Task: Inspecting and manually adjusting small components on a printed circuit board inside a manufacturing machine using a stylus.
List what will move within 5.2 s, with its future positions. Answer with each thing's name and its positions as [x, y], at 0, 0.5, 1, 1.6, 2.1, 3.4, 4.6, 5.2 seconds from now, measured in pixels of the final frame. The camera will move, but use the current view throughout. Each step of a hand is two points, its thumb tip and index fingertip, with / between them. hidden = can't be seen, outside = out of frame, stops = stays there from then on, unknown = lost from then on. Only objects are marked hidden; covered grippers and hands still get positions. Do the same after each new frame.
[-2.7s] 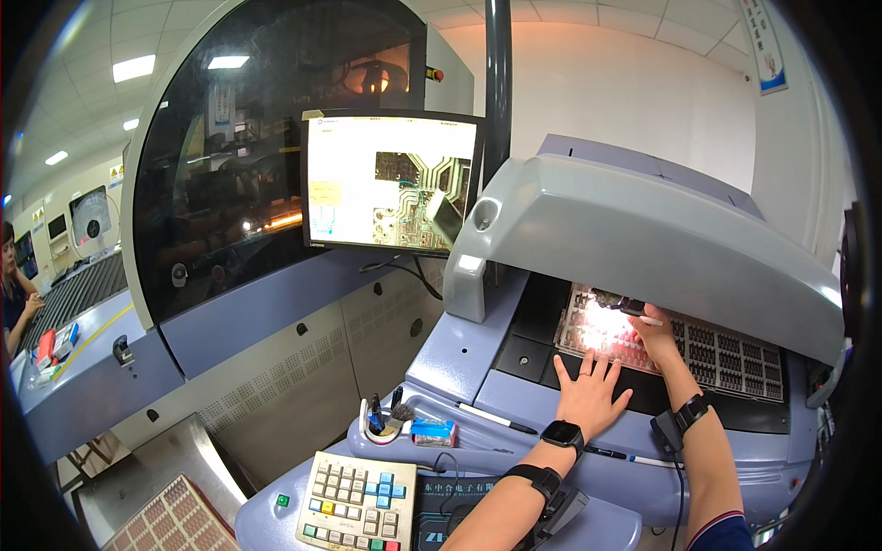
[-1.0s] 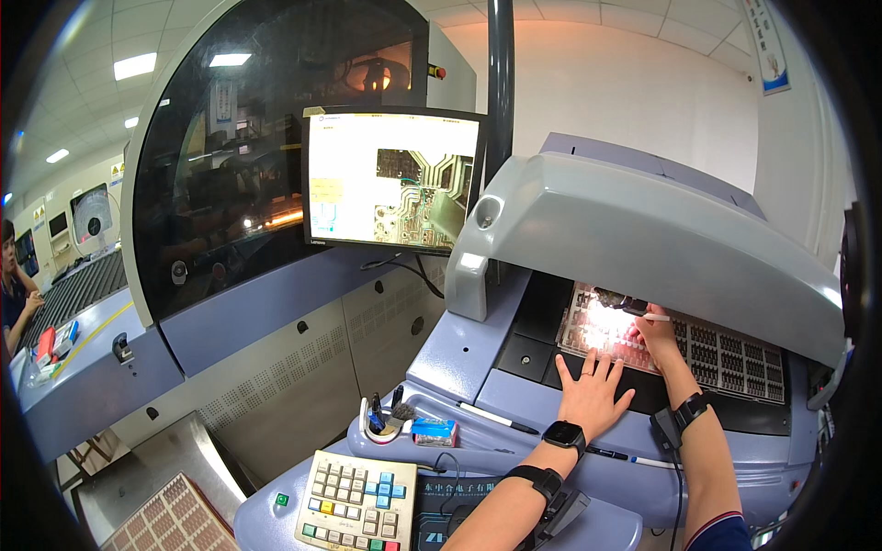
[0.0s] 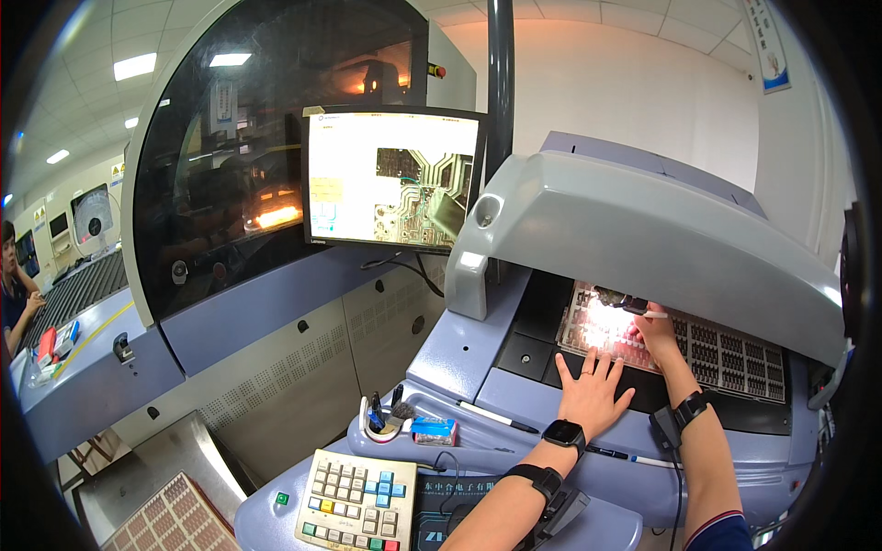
white pen-like stylus tool: [652, 315] [642, 319] [627, 328] [622, 331] [621, 333] [623, 331] [622, 330] [644, 331]
right hand: [634, 319]/[637, 304] [630, 320]/[640, 304] [619, 330]/[628, 317] [614, 334]/[627, 316] [614, 334]/[627, 313] [617, 332]/[627, 314] [615, 332]/[626, 316] [627, 322]/[632, 313]

